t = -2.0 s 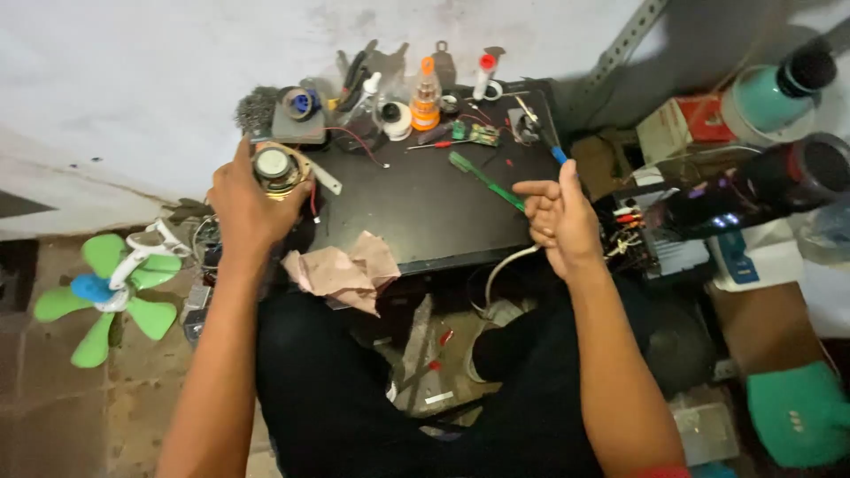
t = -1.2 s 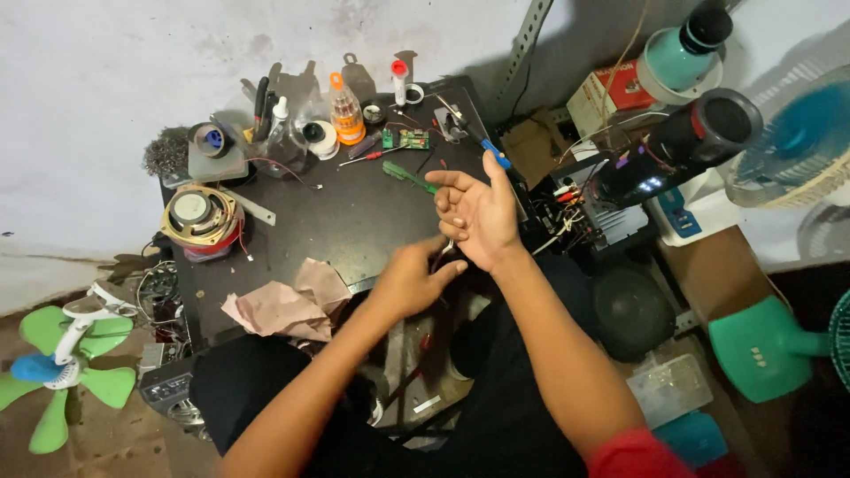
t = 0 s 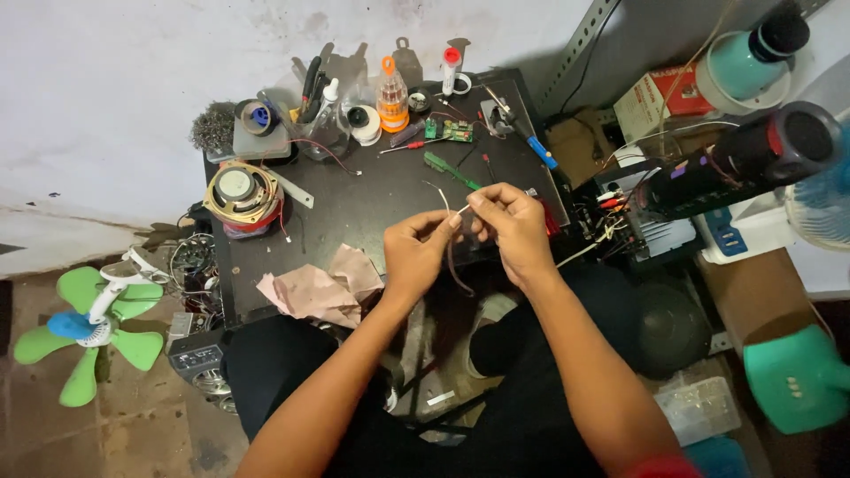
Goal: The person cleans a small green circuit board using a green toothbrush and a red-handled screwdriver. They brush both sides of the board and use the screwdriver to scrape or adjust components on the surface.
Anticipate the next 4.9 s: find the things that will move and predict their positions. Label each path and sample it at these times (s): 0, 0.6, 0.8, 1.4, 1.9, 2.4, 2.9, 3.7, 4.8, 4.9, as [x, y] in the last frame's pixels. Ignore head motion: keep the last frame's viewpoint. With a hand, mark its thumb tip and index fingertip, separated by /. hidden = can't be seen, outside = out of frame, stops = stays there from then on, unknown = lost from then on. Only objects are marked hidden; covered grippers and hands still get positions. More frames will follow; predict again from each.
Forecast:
white split-end cable: [452, 215] [461, 223] [478, 243] [508, 244] [606, 241] outside [700, 288] [667, 295] [636, 310] [635, 308]
black round speaker driver: [673, 323] [673, 323] [673, 323] [673, 323] [673, 323] [673, 323] [673, 323] [657, 328] [700, 344] [696, 340]
left hand: [461, 217]/[460, 214] [467, 224]/[468, 222] [483, 246]/[484, 243] [502, 261]/[510, 252] [592, 257]/[605, 243] [825, 312]/[828, 300] [685, 300]/[683, 299] [644, 314]/[644, 308] [611, 320]/[608, 321] [609, 321]/[606, 324]
right hand: [473, 198]/[471, 200] [522, 172]/[517, 171] [501, 188]/[490, 178] [541, 189]/[549, 172] [764, 269]/[754, 262] [616, 315]/[619, 310] [634, 323]/[629, 316] [692, 358]/[678, 360] [734, 360]/[714, 369] [738, 359]/[716, 370]

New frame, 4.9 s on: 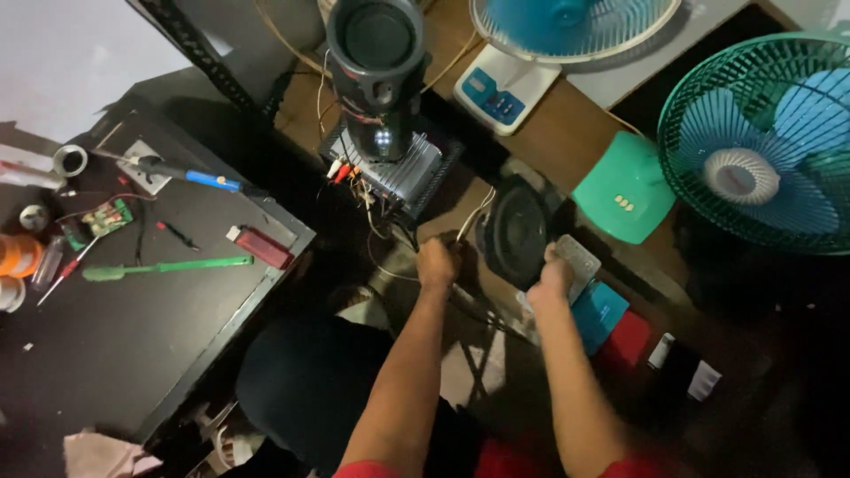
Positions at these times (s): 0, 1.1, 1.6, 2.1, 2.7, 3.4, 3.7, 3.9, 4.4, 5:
white split-end cable: [467, 223] hidden [395, 281] [447, 280] [447, 280] [447, 280] [447, 280] [447, 280] [447, 280] hidden
black round speaker driver: [515, 232] [487, 232] [489, 236] [477, 238] [484, 240] [475, 240] [474, 238] [474, 240] [465, 248] [465, 248]
left hand: [451, 254]/[450, 257] [437, 262]/[441, 266] [436, 245]/[436, 252] [347, 366]/[369, 347] [212, 450]/[225, 428] [237, 442]/[249, 419] [246, 435]/[260, 408] [246, 430]/[260, 406] [239, 424]/[248, 406] [211, 424]/[221, 407]
right hand: [549, 233]/[547, 246] [532, 238]/[524, 241] [524, 236]/[529, 249] [469, 236]/[497, 212] [443, 239]/[464, 215] [469, 224]/[486, 202] [481, 229]/[498, 206] [482, 226]/[503, 206] [400, 229]/[412, 212] [367, 253]/[364, 246]

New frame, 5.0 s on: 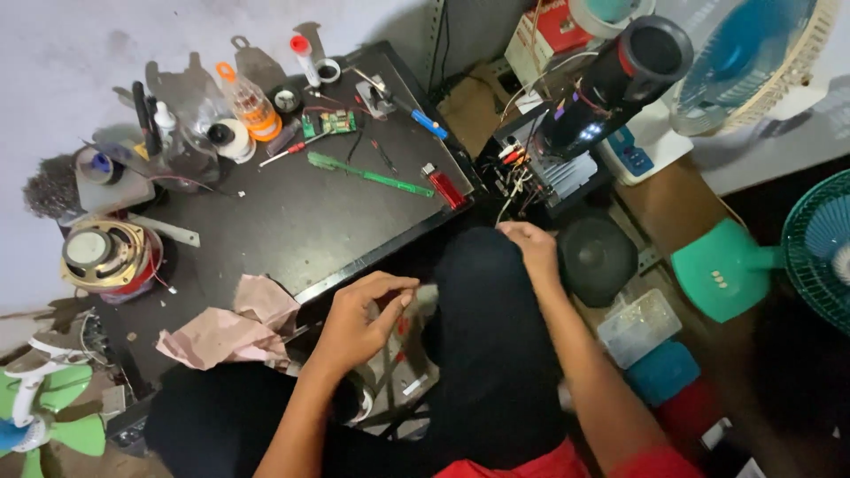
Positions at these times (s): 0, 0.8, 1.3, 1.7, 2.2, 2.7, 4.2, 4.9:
left hand: [408, 293]/[420, 282] [297, 224]/[301, 211] [312, 216]/[318, 206] [292, 210]/[297, 198] [235, 193]/[261, 194] [222, 195]/[249, 191] [276, 197]/[272, 185] [268, 203]/[264, 186]
right hand: [505, 230]/[502, 225] [443, 191]/[440, 165] [408, 169]/[413, 168] [398, 164]/[397, 159] [350, 162]/[344, 157] [385, 156]/[391, 155] [394, 133]/[401, 122] [355, 103]/[352, 96]

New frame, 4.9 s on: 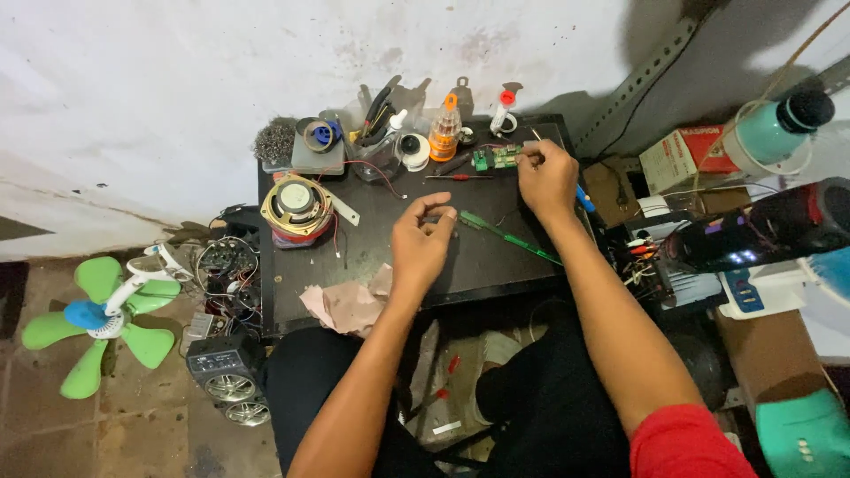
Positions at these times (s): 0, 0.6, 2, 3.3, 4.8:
small green circuit board: [497, 158] [500, 193] [428, 195] [455, 216] [465, 208]
green toothbrush: [510, 238] [510, 238] [510, 238] [504, 233] [512, 217]
left hand: [449, 216]/[448, 201] [452, 209]/[451, 196] [412, 196]/[407, 182] [434, 213]/[442, 207] [444, 216]/[437, 195]
right hand: [526, 158]/[525, 151] [511, 189]/[514, 185] [511, 233]/[506, 218] [498, 236]/[496, 231] [510, 216]/[509, 208]

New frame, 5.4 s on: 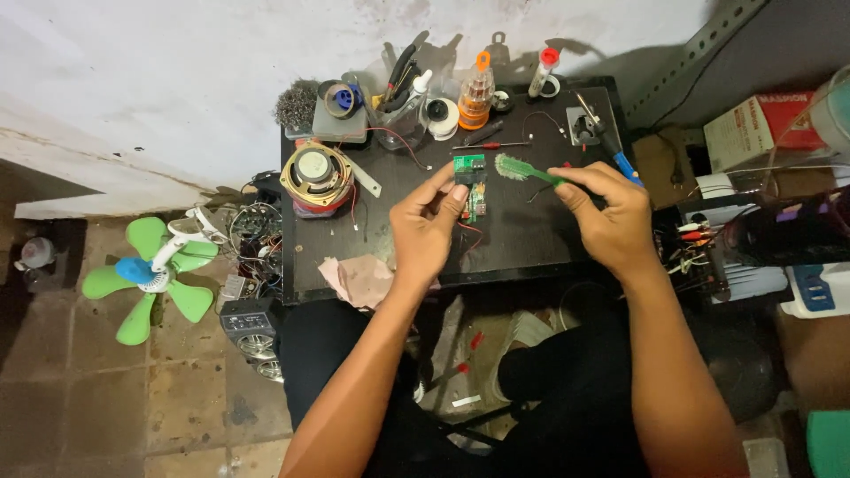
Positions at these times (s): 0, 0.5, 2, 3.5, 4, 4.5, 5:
small green circuit board: [471, 186] [457, 192] [459, 195] [461, 198] [441, 175] [455, 172] [449, 170]
green toothbrush: [550, 178] [544, 181] [527, 184] [539, 170] [515, 200] [473, 209] [467, 212]
left hand: [461, 190]/[453, 164] [446, 189]/[457, 167] [481, 196]/[472, 175] [464, 191]/[450, 176] [416, 172]/[420, 146] [427, 177]/[421, 176] [416, 175]/[409, 177]
right hand: [558, 183]/[550, 172] [553, 183]/[542, 173] [538, 189]/[530, 176] [547, 178]/[540, 171] [517, 212]/[519, 197] [482, 225]/[486, 220] [476, 226]/[479, 224]

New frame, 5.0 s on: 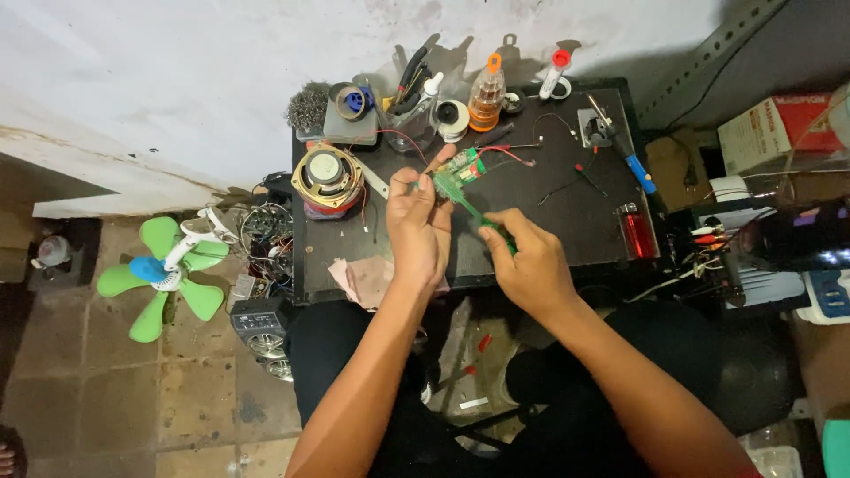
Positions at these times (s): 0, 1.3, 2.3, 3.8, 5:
small green circuit board: [458, 170] [453, 166] [441, 163] [448, 168] [454, 194]
green toothbrush: [475, 212] [478, 203] [473, 201] [475, 204] [576, 164]
right hand: [485, 227]/[488, 225] [489, 221]/[486, 218] [481, 215]/[484, 211] [480, 218]/[484, 210] [578, 172]/[576, 164]

